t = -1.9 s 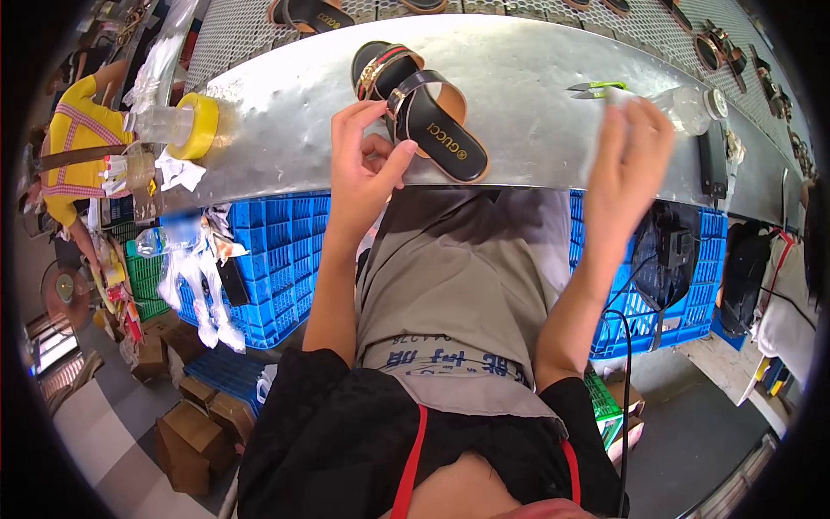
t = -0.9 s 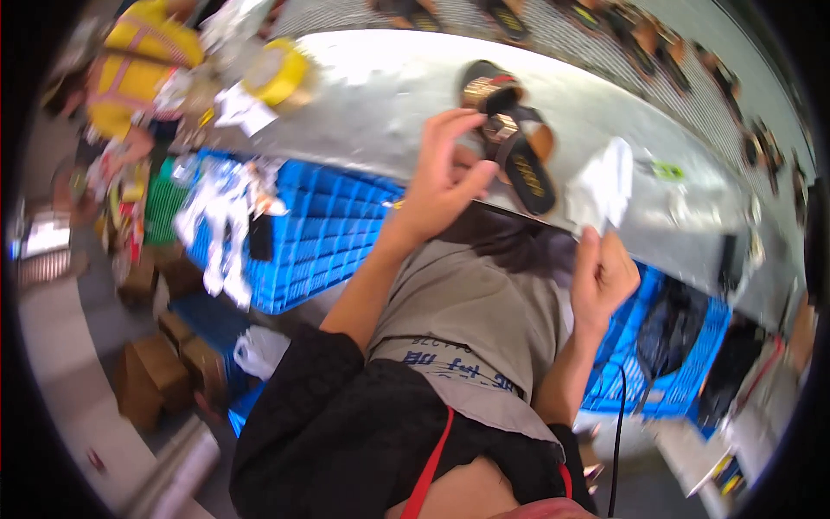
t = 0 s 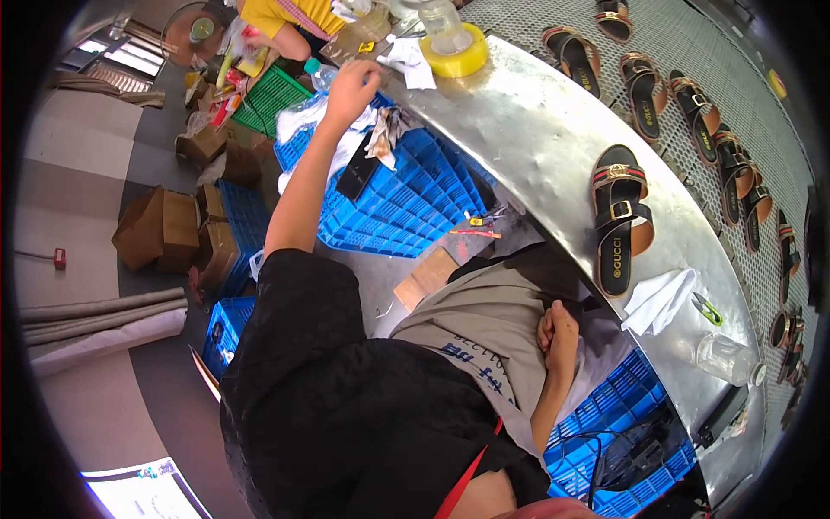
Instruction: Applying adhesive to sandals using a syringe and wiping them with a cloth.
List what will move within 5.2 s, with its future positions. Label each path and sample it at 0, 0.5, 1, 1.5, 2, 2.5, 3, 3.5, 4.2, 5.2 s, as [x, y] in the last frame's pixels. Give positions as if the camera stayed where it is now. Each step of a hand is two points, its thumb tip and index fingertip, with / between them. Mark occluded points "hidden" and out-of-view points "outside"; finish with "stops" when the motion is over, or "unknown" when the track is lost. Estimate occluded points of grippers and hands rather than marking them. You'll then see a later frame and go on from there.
clear plastic syringe: hidden hidden hidden hidden hidden [715, 442] [721, 442] [720, 454] [635, 451] [634, 432]
crumpled stained rag: [737, 423] [737, 423] [737, 423] [737, 423] [737, 423] [737, 423] [737, 423] [736, 431] [668, 398] [653, 304]
left hand: [377, 74]/[377, 72] [351, 75]/[361, 89] [516, 228]/[515, 234] [605, 219]/[626, 207] [607, 211]/[628, 199] [604, 220]/[625, 206] [598, 219]/[614, 208] [590, 214]/[613, 212] [640, 423]/[671, 396] [651, 321]/[655, 319]
right hand: [559, 302]/[551, 326] [572, 301]/[564, 325] [539, 337]/[527, 360] [511, 476]/[511, 486] [610, 473]/[600, 481] [704, 455]/[707, 459] [719, 441]/[725, 443] [715, 453]/[722, 454] [614, 465]/[642, 454] [615, 451]/[641, 434]

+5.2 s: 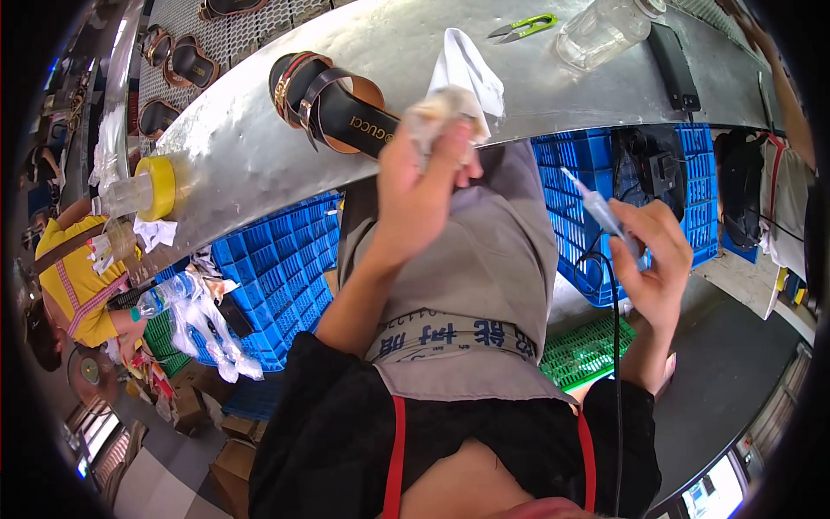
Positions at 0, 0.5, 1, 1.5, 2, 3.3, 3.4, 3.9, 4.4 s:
black Gucci sandal: [337, 109] [337, 109] [337, 109] [337, 109] [389, 133] [400, 271] [400, 267] [412, 262] [415, 262]
clear plastic syringe: [606, 217] [647, 200] [646, 367] [549, 330] [524, 307] [489, 229] [489, 227] [498, 214] [544, 85]
crumpled stained rag: [444, 119] [231, 138] [238, 136] stops
left hand: [464, 133]/[473, 120] [247, 133]/[219, 131] [290, 160]/[291, 134] [368, 157]/[391, 104] [377, 164]/[413, 90] [406, 206]/[432, 201] [403, 198]/[434, 200] [406, 185]/[444, 186] [397, 196]/[440, 198]
right hand: [615, 244]/[616, 207] [649, 234]/[661, 199] [658, 339]/[655, 346] [562, 337]/[545, 319] [538, 311]/[519, 288] [499, 236]/[491, 208] [498, 237]/[490, 209] [508, 222]/[501, 196] [551, 110]/[570, 87]

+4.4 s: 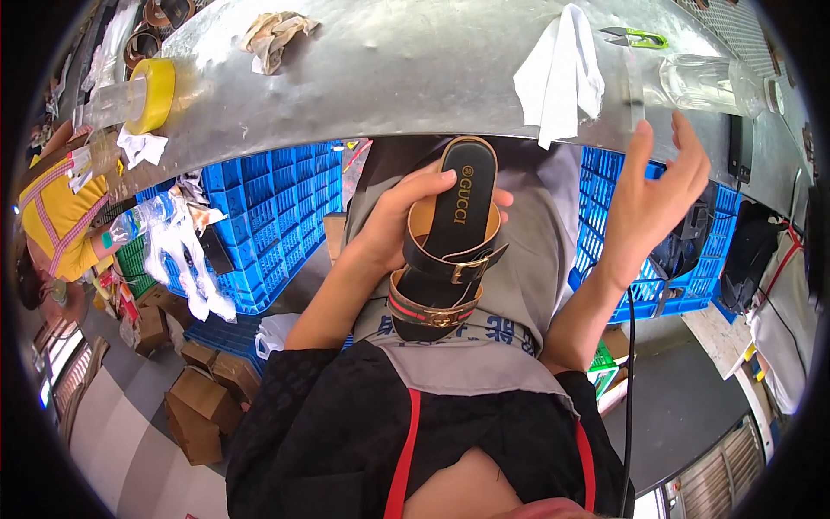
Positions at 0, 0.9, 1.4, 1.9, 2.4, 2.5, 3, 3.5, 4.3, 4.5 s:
black Gucci sandal: [450, 241] [456, 244] [470, 254] [441, 252] [473, 245] [469, 246] [476, 290] [470, 281] [465, 271] [468, 262]
left hand: [451, 162]/[493, 175] [452, 177]/[477, 155] [473, 164]/[490, 159] [460, 151]/[476, 151] [471, 146]/[488, 143] [468, 154]/[486, 141] [492, 225]/[520, 174] [486, 197]/[530, 178] [481, 184]/[517, 178] [494, 184]/[521, 174]
right hand: [642, 132]/[668, 120] [495, 169]/[471, 165] [500, 158]/[478, 161] [485, 165]/[453, 167] [493, 146]/[467, 142] [493, 155]/[471, 143] [510, 225]/[483, 174] [501, 221]/[480, 174] [491, 207]/[478, 167] [505, 195]/[486, 164]

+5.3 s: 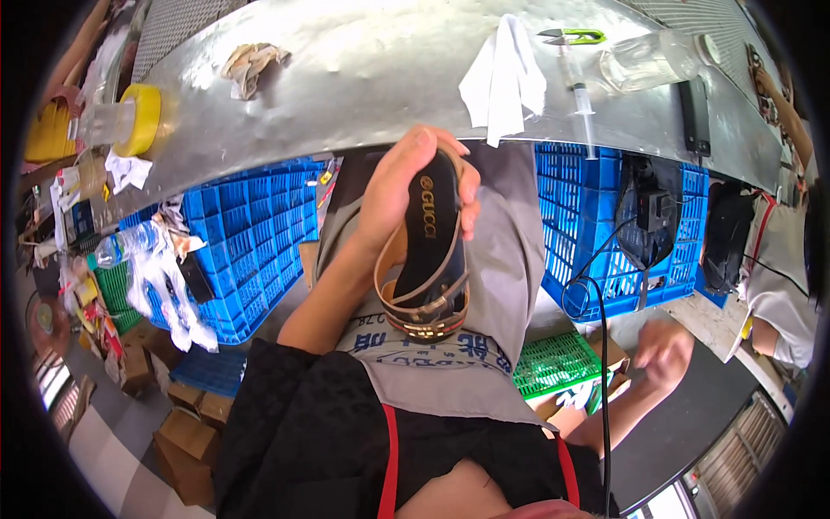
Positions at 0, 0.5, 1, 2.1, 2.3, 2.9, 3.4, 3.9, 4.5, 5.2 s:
black Gucci sandal: [427, 244] [441, 256] [452, 246] [461, 260] [461, 262] [459, 260] [460, 254] stops
clear plastic syringe: [581, 99] [582, 87] [541, 184] [571, 204] [567, 207] [551, 207] [549, 196] [546, 192] [550, 193] [538, 192]
left hand: [421, 129]/[460, 147] [415, 145]/[488, 153] [434, 151]/[486, 152] [456, 152]/[514, 166] [458, 154]/[516, 169] [450, 152]/[511, 166] [455, 150]/[509, 162] [455, 151]/[509, 163] [443, 147]/[502, 157] [444, 148]/[503, 160]
right hand: [662, 356]/[653, 352] [589, 113]/[592, 80] [562, 216]/[548, 175] [601, 251]/[578, 201] [595, 258]/[576, 208] [596, 252]/[564, 210] [595, 239]/[566, 198] [592, 232]/[568, 195] [605, 231]/[574, 195] [599, 231]/[565, 193]

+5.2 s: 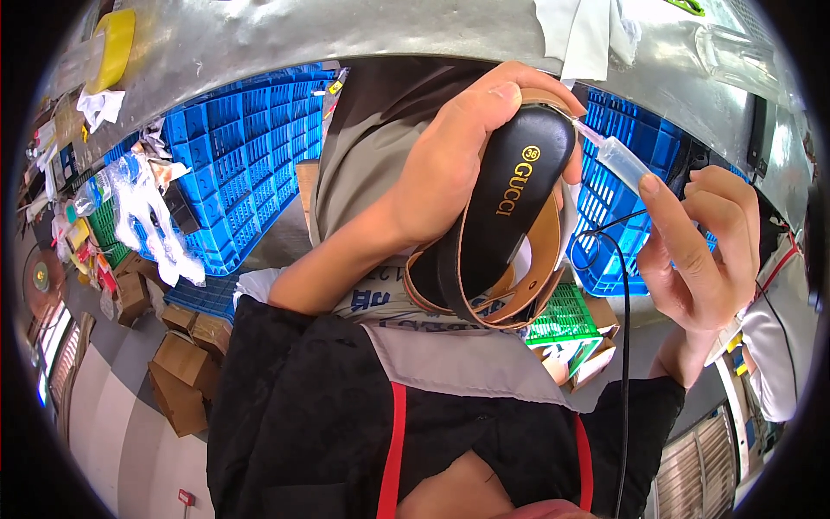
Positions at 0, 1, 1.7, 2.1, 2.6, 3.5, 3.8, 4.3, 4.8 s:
black Gucci sandal: [495, 217] [496, 213] [494, 207] [482, 205] [491, 214] [493, 202] [494, 224] [487, 233] [486, 223]
clear plastic syringe: [639, 180] [637, 178] [649, 178] [711, 102] [681, 72] [689, 93] stops
left hand: [510, 74]/[576, 108] [511, 75]/[573, 107] [502, 69]/[569, 101] [482, 69]/[550, 97] [491, 80]/[561, 108] [492, 64]/[560, 93] [501, 77]/[575, 113] [486, 86]/[561, 110] [452, 62]/[552, 103]
right hand: [664, 231]/[653, 181] [655, 236]/[646, 180] [671, 225]/[662, 180] [712, 134]/[726, 102] [692, 111]/[710, 88] [534, 348]/[533, 357] [580, 276]/[564, 250] [529, 198]/[532, 129] [645, 175]/[647, 138]

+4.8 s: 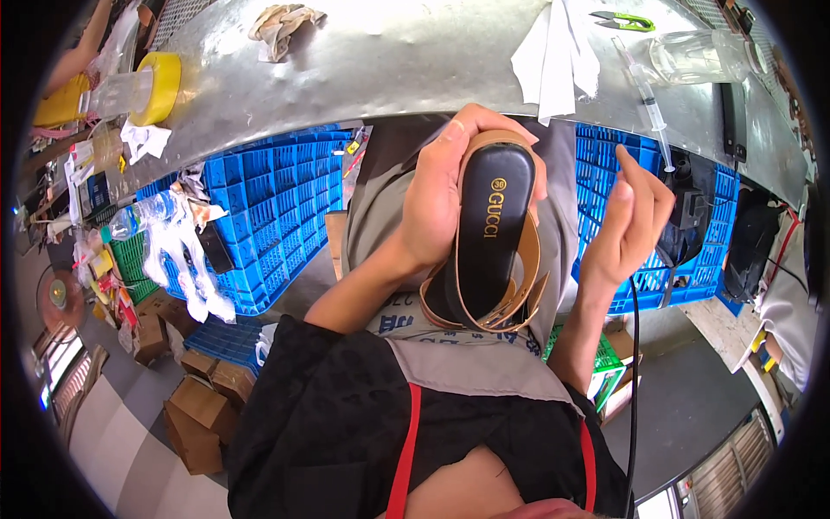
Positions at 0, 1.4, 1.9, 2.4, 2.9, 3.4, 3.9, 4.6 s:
black Gucci sandal: [489, 234] [465, 210] [467, 217] [477, 229] [480, 221] [485, 226] [485, 222] [498, 225]
left hand: [451, 115]/[529, 136] [423, 102]/[494, 113] [429, 104]/[497, 120] [445, 113]/[506, 125] [460, 133]/[501, 138] [484, 126]/[506, 133] [486, 132]/[510, 136] [499, 140]/[520, 140]
right hand: [621, 183]/[618, 151] [376, 30]/[430, 19] [571, 187]/[615, 161] [514, 187]/[530, 150] [507, 149]/[486, 143] [505, 138]/[486, 135] [507, 141]/[484, 134] [518, 152]/[498, 142]

